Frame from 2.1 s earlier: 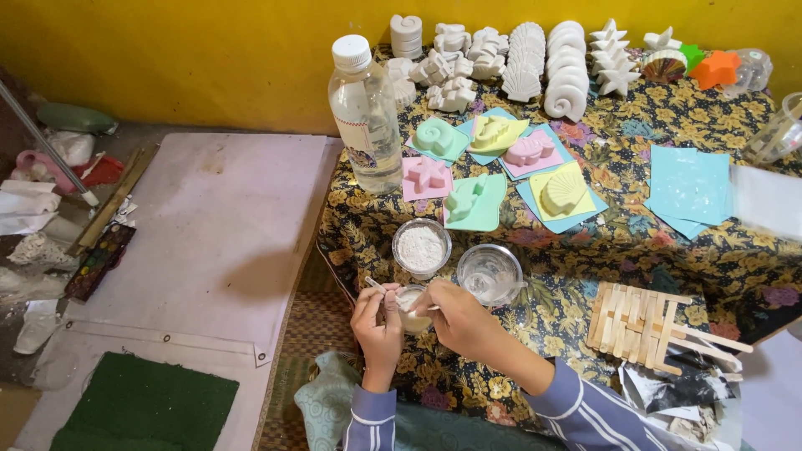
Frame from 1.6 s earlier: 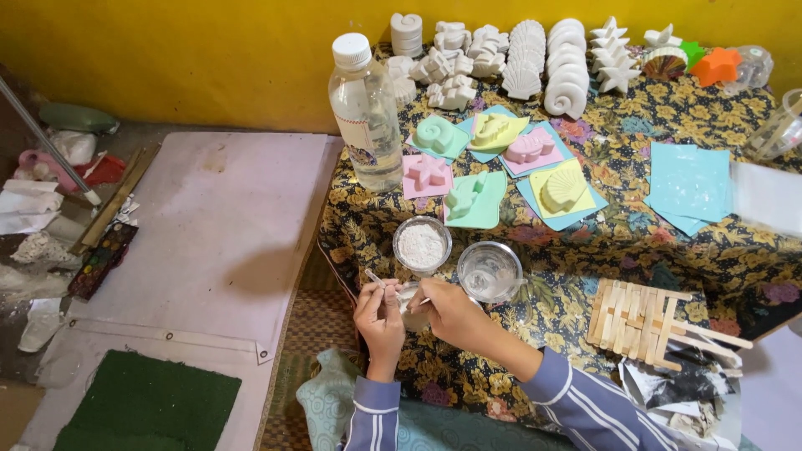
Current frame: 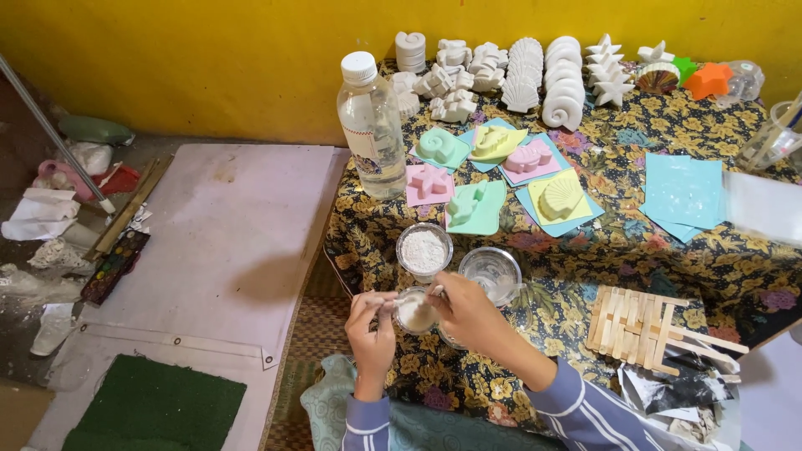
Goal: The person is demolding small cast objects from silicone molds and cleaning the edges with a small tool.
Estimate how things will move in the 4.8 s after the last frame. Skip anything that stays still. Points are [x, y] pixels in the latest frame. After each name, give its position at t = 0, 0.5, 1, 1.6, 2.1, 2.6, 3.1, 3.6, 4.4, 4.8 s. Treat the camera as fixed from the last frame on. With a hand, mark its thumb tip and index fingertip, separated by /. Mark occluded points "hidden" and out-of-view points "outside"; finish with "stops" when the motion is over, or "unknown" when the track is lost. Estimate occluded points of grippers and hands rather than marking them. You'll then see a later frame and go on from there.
clear plastic spoon: [390, 306] [419, 363] [417, 362] [414, 361] [415, 363] [414, 361] [413, 357] [375, 302] [382, 309] [377, 298]
wooden stirring stick: [427, 294] [429, 304] [424, 303] [431, 310] [417, 315] [425, 315] [418, 298] [420, 313] [421, 299] [422, 309]
left hand: [394, 302]/[397, 300] [423, 348]/[426, 345] [420, 349]/[423, 345] [424, 348]/[421, 342] [421, 348]/[424, 343] [419, 346]/[419, 342] [418, 344]/[422, 338] [385, 306]/[387, 301] [397, 312]/[396, 307] [386, 304]/[386, 305]
right hand: [432, 303]/[432, 298] [433, 307]/[431, 304] [428, 307]/[428, 304] [431, 313]/[435, 312] [421, 315]/[423, 314] [438, 319]/[430, 313] [428, 305]/[424, 298] [433, 315]/[422, 312] [426, 306]/[423, 295] [426, 301]/[427, 268]

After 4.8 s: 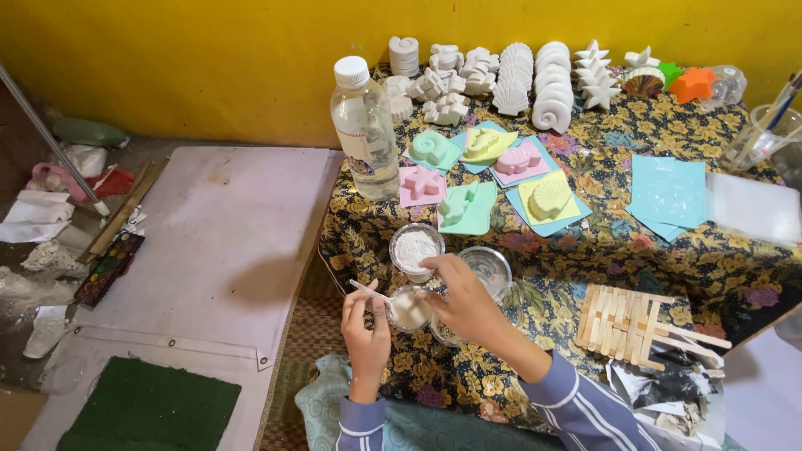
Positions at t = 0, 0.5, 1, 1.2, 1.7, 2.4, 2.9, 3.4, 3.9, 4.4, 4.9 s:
wooden stirring stick: [416, 302] [412, 319] [408, 337] stops
small plastic cup with plaster residue: [447, 327] [447, 327] [449, 318] [471, 328] [464, 330] [445, 322] stops
woven popsicle-stick rack: [622, 327] [622, 327] [622, 327] [622, 327] [622, 327] [622, 327] [622, 327] [629, 315] [688, 282] [678, 292] [678, 292]
light blue square sheet: [550, 222] [550, 222] [550, 222] [550, 222] [550, 222] [550, 222] [550, 222] [550, 222] [550, 222] [550, 222] [519, 203]
left hand: [382, 299]/[382, 300] [397, 352]/[364, 333] [404, 353]/[379, 323] [410, 358]/[381, 333] [416, 363]/[390, 338] [459, 381]/[431, 368] [447, 348]/[424, 343] [491, 378]/[483, 360] [506, 367]/[502, 350] [519, 362]/[518, 344] [527, 357]/[532, 342]
right hand: [421, 295]/[421, 263] [494, 321]/[502, 290] [437, 341]/[455, 310] [451, 347]/[471, 315] [449, 348]/[469, 318] [562, 377]/[569, 359] [658, 379]/[688, 362] [678, 325]/[669, 314] [705, 255]/[707, 252] [636, 222]/[666, 190] [531, 234]/[532, 207]

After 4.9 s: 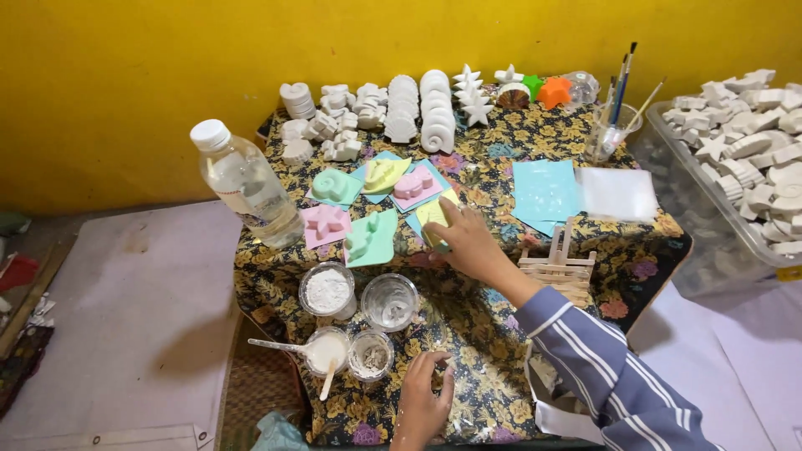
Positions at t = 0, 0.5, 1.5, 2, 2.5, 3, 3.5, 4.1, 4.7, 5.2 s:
yellow scallop silicone mold: [436, 215] [467, 284] [449, 345] [443, 350] [465, 339] [470, 339] [460, 333] [482, 339] [580, 356] [563, 347]
light blue square sheet: [419, 225] [458, 293] [508, 310] [487, 328] [515, 339] stops
white plaster scallop cast: hidden hidden [453, 343] [448, 348] [468, 337] [472, 338] [464, 331] [487, 337] [587, 356] [568, 349]
left hand: [449, 373]/[452, 357] [469, 335]/[456, 319] [436, 355]/[438, 341] [432, 364]/[424, 350] [448, 326]/[452, 329] [448, 323]/[456, 324] [438, 329]/[447, 325] [466, 340]/[467, 335] [567, 332]/[569, 346] [536, 325]/[547, 339]
right hand: [436, 252]/[429, 228] [475, 309]/[458, 282] [528, 313]/[514, 331] [482, 359]/[531, 319] [496, 329]/[484, 333] [502, 329]/[486, 323] [460, 369]/[478, 335] [537, 368]/[529, 346] [620, 344]/[616, 356] [591, 329]/[594, 337]

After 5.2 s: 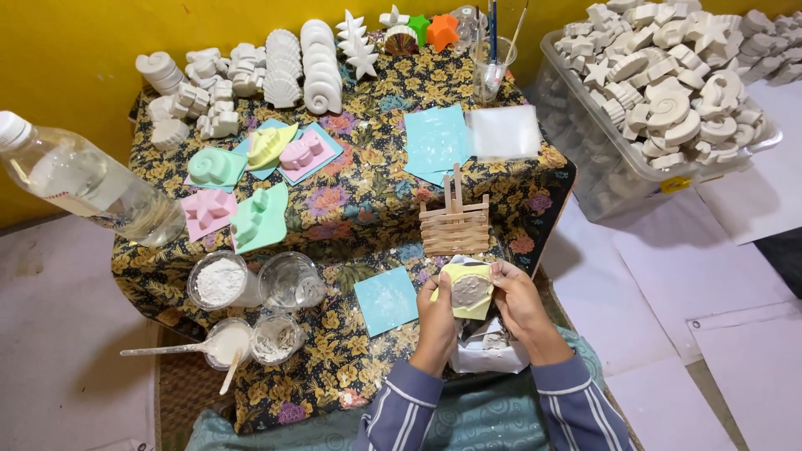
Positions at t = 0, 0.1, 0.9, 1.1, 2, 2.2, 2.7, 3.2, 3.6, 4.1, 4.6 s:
yellow scallop silicone mold: [467, 289] [468, 289] [457, 276] [456, 273] [452, 286] [450, 286] [471, 291] [477, 288] [491, 292] [475, 308] [306, 213]
white plaster scallop cast: [470, 291] [470, 292] [470, 296] [469, 291] [484, 328] [508, 315] [520, 337] [506, 331] [528, 309] [526, 341] [384, 227]
left hand: [439, 274]/[449, 285] [440, 273]/[451, 284] [432, 280]/[443, 288] [428, 278]/[440, 289] [429, 285]/[441, 281] [427, 281]/[438, 275] [468, 290]/[465, 270] [473, 283]/[464, 273] [465, 311]/[467, 299] [460, 333]/[455, 329] [412, 351]/[409, 341]
right hand: [490, 267]/[492, 274] [489, 267]/[490, 273] [476, 261]/[474, 262] [483, 252]/[471, 255] [480, 339]/[497, 333] [504, 328]/[527, 306] [510, 298]/[482, 297] [483, 305]/[501, 303] [510, 299]/[523, 296] [509, 303]/[498, 305] [348, 193]/[339, 192]

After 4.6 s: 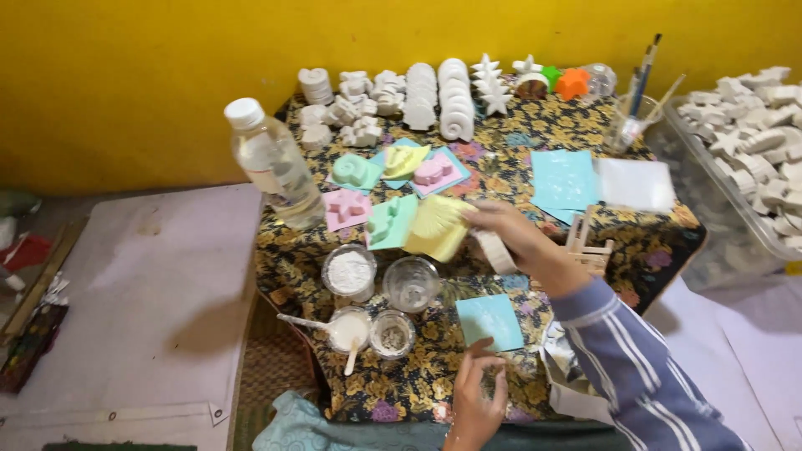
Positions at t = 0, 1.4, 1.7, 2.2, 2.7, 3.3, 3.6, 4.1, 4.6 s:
yellow scallop silicone mold: [439, 227] [347, 215] stops
white plaster scallop cast: [495, 252] [551, 359] [557, 356] [553, 351] [550, 351] [552, 351] [552, 347] [555, 354] [570, 350]
left hand: [503, 377]/[503, 366] [546, 359]/[545, 371] [548, 346]/[559, 350] [543, 337]/[549, 338] [546, 340]/[552, 341] [555, 341]/[558, 345] [564, 368]/[559, 354] [565, 373]/[560, 353] [553, 358]/[560, 320]
right hand: [468, 215]/[454, 212] [575, 361]/[568, 338] [579, 367]/[574, 353] [582, 357]/[570, 351] [577, 356]/[566, 356] [570, 358]/[563, 351] [566, 348]/[559, 333] [580, 345]/[564, 342] [582, 358]/[574, 331]

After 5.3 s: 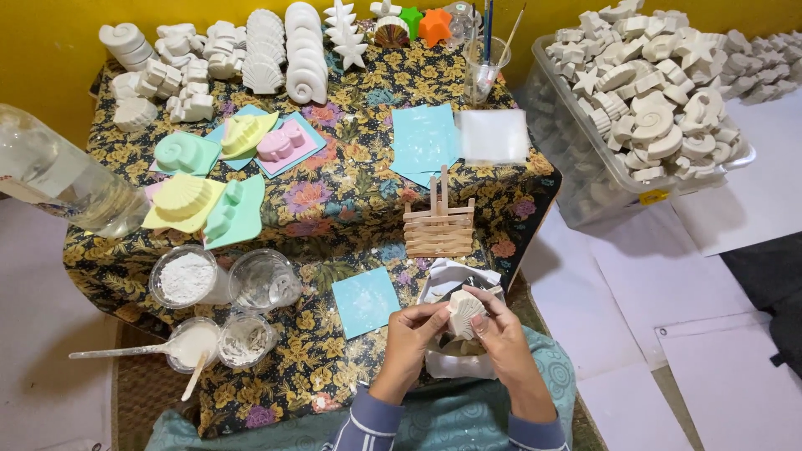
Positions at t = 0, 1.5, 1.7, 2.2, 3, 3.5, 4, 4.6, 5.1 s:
white plaster scallop cast: [465, 313] [463, 311] [464, 311] [465, 315] [473, 306] [426, 309] [433, 311] [441, 309] [430, 310]
black sandpaper piece: [474, 286] [474, 286] [474, 286] [474, 286] [474, 286] [465, 300] [464, 287] [479, 290] [472, 294]
left hand: [446, 315]/[450, 307] [437, 305]/[451, 296] [446, 305]/[451, 290] [437, 303]/[452, 303] [471, 320]/[466, 298] [432, 312]/[434, 297] [439, 316]/[432, 301] [443, 320]/[437, 296] [434, 311]/[426, 290]
right hand: [472, 319]/[466, 291] [465, 324]/[478, 301] [463, 327]/[478, 306] [470, 328]/[482, 310] [482, 318]/[492, 306] [461, 309]/[481, 286] [466, 299]/[476, 296] [463, 305]/[468, 291] [469, 327]/[456, 307]

